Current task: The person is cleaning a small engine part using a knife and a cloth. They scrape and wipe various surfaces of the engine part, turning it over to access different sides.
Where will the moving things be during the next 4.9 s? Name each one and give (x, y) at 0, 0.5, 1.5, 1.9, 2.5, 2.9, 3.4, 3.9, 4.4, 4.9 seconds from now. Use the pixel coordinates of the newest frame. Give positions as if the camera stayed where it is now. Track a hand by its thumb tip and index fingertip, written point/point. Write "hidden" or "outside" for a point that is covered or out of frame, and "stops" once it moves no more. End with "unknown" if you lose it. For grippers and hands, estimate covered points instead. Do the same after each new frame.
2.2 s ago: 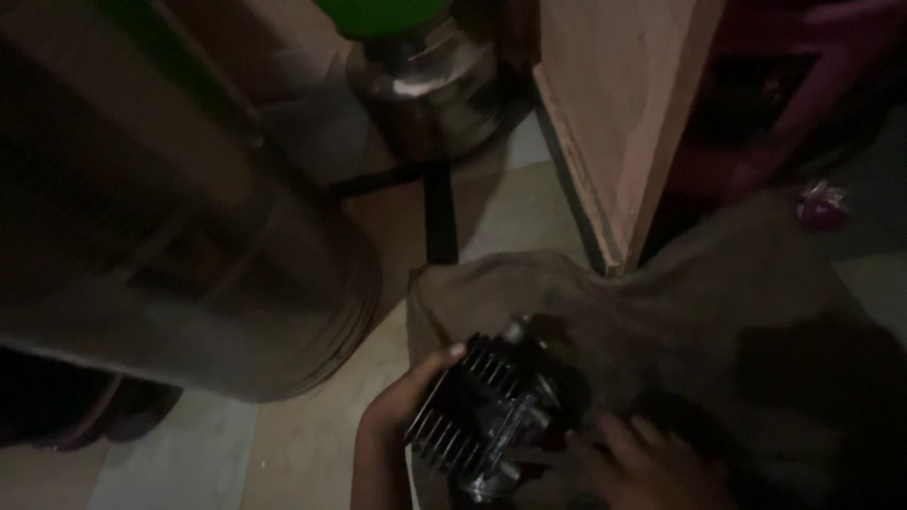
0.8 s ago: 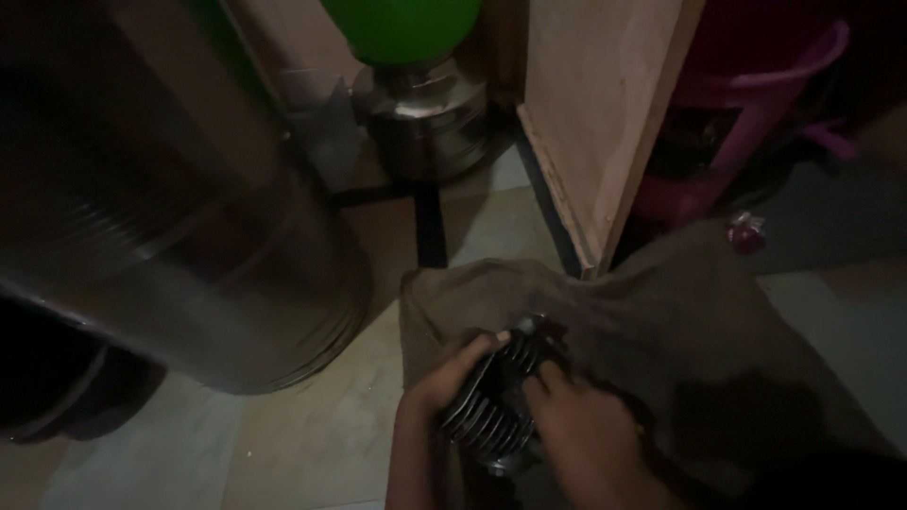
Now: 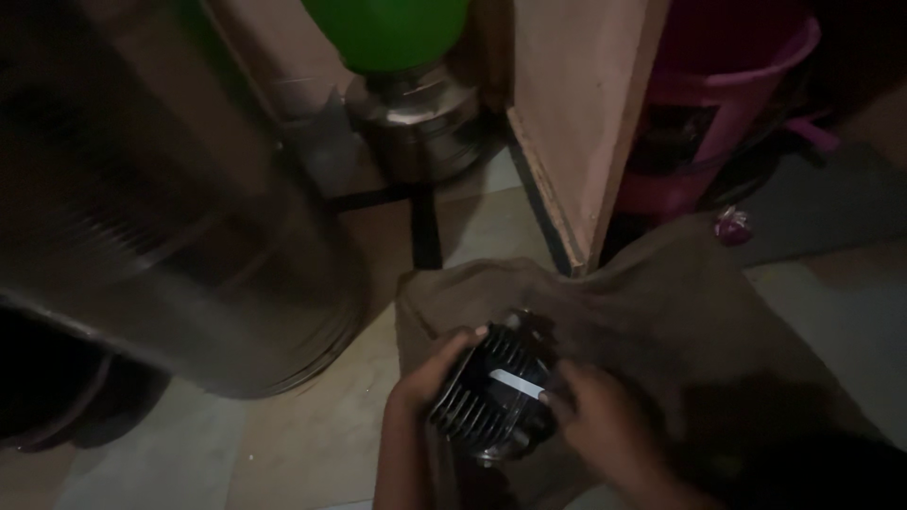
finned metal engine cylinder head: (493, 394) (488, 398) (523, 411) (537, 403) (531, 407) (532, 406) (530, 406) (527, 407) (535, 401) (546, 392)
orange-handled knife: (546, 394) (539, 396) (591, 407) (612, 411) (609, 424) (599, 437) (587, 326) (602, 398) (633, 422) (653, 412)
left hand: (478, 328)/(487, 345) (483, 332)/(494, 354) (528, 357)/(488, 349) (518, 366)/(479, 355) (511, 382)/(484, 361) (513, 384)/(485, 362) (518, 388)/(488, 360) (518, 390)/(491, 365) (527, 389)/(498, 385) (550, 390)/(521, 405)
right hand: (550, 401)/(556, 363) (548, 425)/(527, 388) (586, 444)/(575, 405) (610, 437)/(593, 410) (589, 456)/(591, 452) (607, 461)/(594, 439) (580, 387)/(566, 382) (563, 413)/(590, 417) (592, 442)/(625, 457) (614, 428)/(644, 440)

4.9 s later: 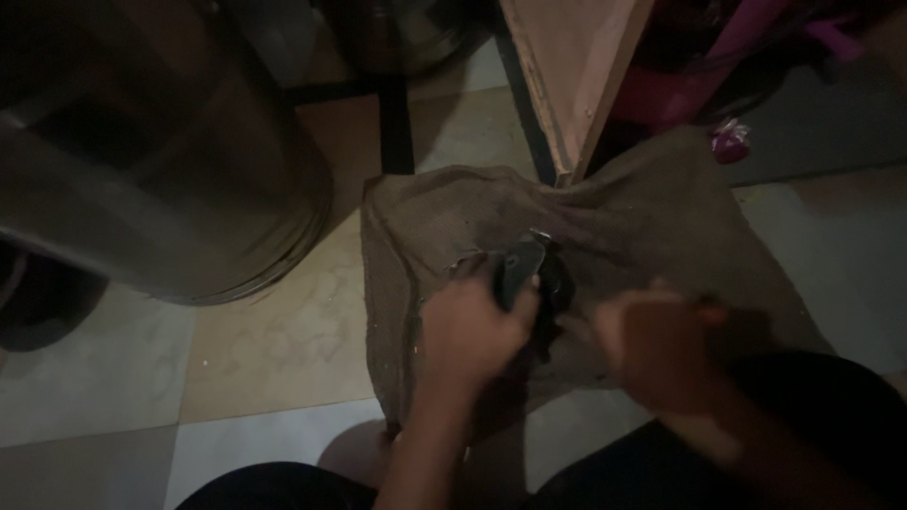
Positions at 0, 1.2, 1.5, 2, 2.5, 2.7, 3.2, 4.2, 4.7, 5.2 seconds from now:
finned metal engine cylinder head: (524, 295) (511, 313) (508, 311) (503, 313) (504, 309) (504, 308) (505, 312) (458, 269) (540, 295) (573, 301)
orange-handled knife: (631, 319) (629, 272) (626, 279) (673, 274) (685, 246) (685, 243) (659, 261) (586, 297) (603, 262) hidden
left hand: (529, 292)/(496, 307) (513, 299)/(487, 262) (491, 304)/(471, 274) (492, 301)/(468, 263) (500, 299)/(462, 276) (507, 307)/(461, 256) (497, 318)/(458, 235) (424, 257)/(437, 255) (501, 259)/(500, 286) (424, 314)/(407, 320)
right hand: (589, 333)/(617, 345) (617, 274)/(636, 261) (606, 278)/(610, 278) (619, 262)/(643, 289) (673, 263)/(680, 250) (685, 254)/(688, 230) (667, 286)/(665, 282) (592, 296)/(567, 269) (601, 252)/(618, 255) (611, 265)/(633, 275)

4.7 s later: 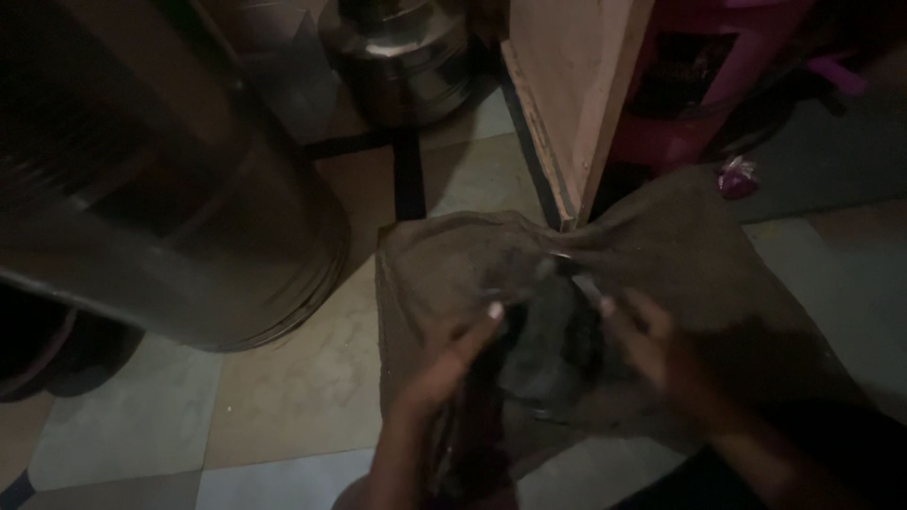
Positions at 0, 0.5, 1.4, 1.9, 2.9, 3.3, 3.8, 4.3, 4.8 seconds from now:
finned metal engine cylinder head: (546, 340) (583, 343) (579, 343) (564, 318) (581, 327) (595, 329) (605, 327) (606, 331) (610, 337)
orange-handled knife: (609, 305) hidden hidden hidden (629, 355) (644, 354) (652, 362) (663, 356) (675, 291)
left hand: (502, 308)/(505, 332) (434, 359)/(418, 365) (534, 318)/(518, 360) (510, 296)/(488, 327) (537, 297)/(516, 279) (573, 307)/(545, 285) (576, 303)/(545, 288) (579, 308)/(548, 288) (584, 308)/(512, 276)
right hand: (606, 295)/(626, 296) (618, 307)/(644, 315) (627, 274)/(627, 321) (625, 265)/(605, 272) (622, 368)/(644, 370) (640, 359)/(672, 369) (652, 367)/(698, 385) (649, 364)/(680, 390) (641, 278)/(668, 293)

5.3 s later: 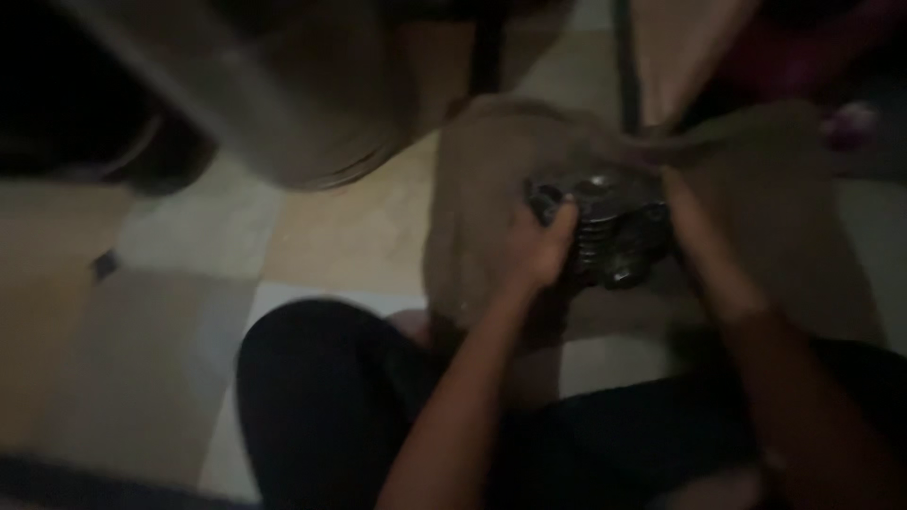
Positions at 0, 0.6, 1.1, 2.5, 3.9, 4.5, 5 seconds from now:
finned metal engine cylinder head: (607, 227) (531, 250) (479, 243) (407, 254) (407, 256) (407, 261) (382, 255)
left hand: (566, 203)/(521, 198) (480, 247)/(461, 260) (439, 254)/(425, 252) (462, 302)/(392, 221) (463, 298)/(391, 221) (450, 320)/(393, 212) (405, 265)/(334, 212)
right hand: (658, 174)/(639, 178) (564, 203)/(573, 189) (520, 207)/(522, 207) (476, 267)/(500, 248) (472, 276)/(500, 268) (502, 243)/(511, 226) (516, 228)/(522, 229)

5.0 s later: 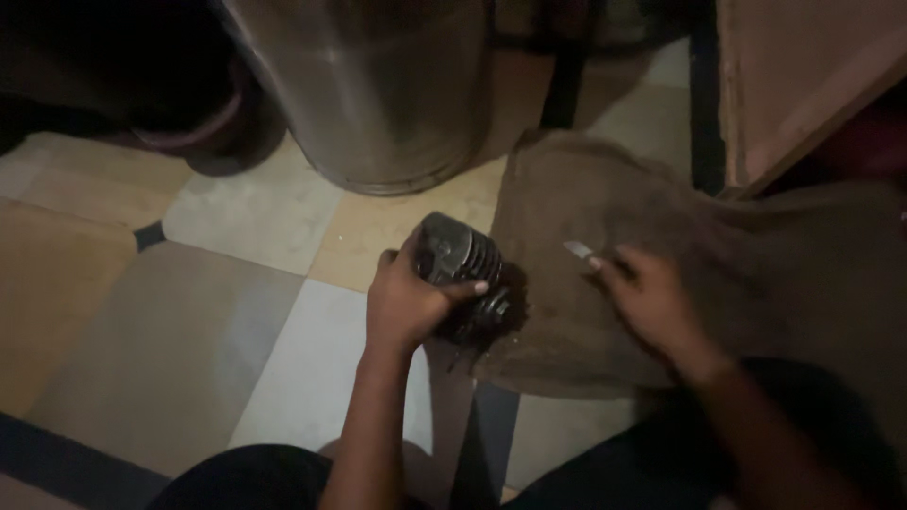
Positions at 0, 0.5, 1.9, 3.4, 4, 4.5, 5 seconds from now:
orange-handled knife: (607, 265) (582, 285) (566, 279) (596, 272) (562, 301) (573, 275) (558, 322)
left hand: (488, 292)/(418, 226) (475, 283)/(416, 229) (480, 279)/(396, 234) (483, 283)/(410, 234) stops
right hand: (599, 268)/(601, 269) (573, 292)/(568, 284) (516, 293)/(544, 286) (558, 279)/(574, 274) (570, 314)/(565, 293) (585, 319)/(592, 284) (551, 334)/(566, 354)

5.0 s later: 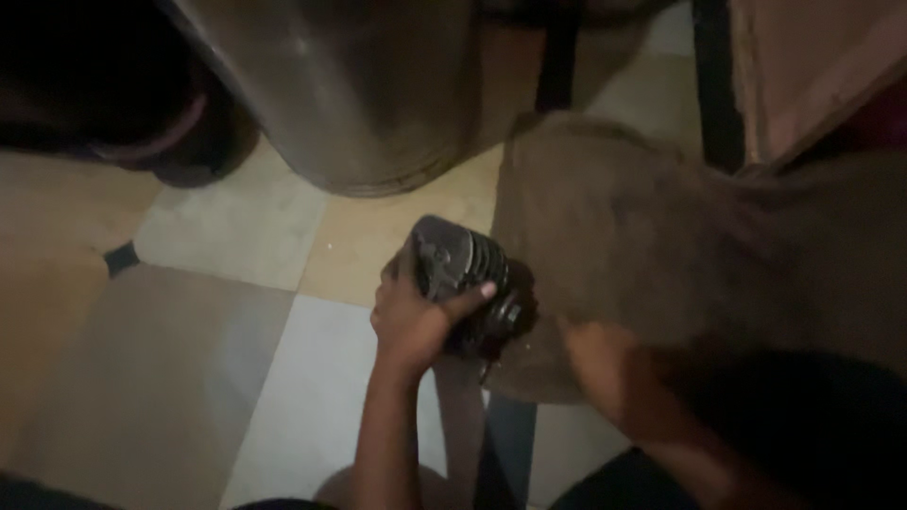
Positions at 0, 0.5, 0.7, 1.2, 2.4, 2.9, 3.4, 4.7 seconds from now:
finned metal engine cylinder head: (465, 283) (461, 294) (461, 286) (467, 284) (523, 304) (506, 307) (512, 317) (632, 242)
orange-handled knife: (570, 329) (563, 311) (560, 304) (585, 288) (601, 387) hidden hidden hidden
left hand: (493, 298)/(407, 243) (490, 296)/(408, 242) (492, 294)/(406, 243) (470, 269)/(406, 242) (455, 255)/(462, 276) (480, 279)/(462, 280) (421, 256)/(458, 291) (642, 324)/(599, 254)
right hand: (564, 342)/(580, 362) (572, 311)/(568, 324) (574, 349)/(578, 306) (568, 287)/(587, 286) (544, 312)/(570, 310) (528, 321)/(535, 288) (539, 326)/(564, 298) (710, 217)/(699, 233)

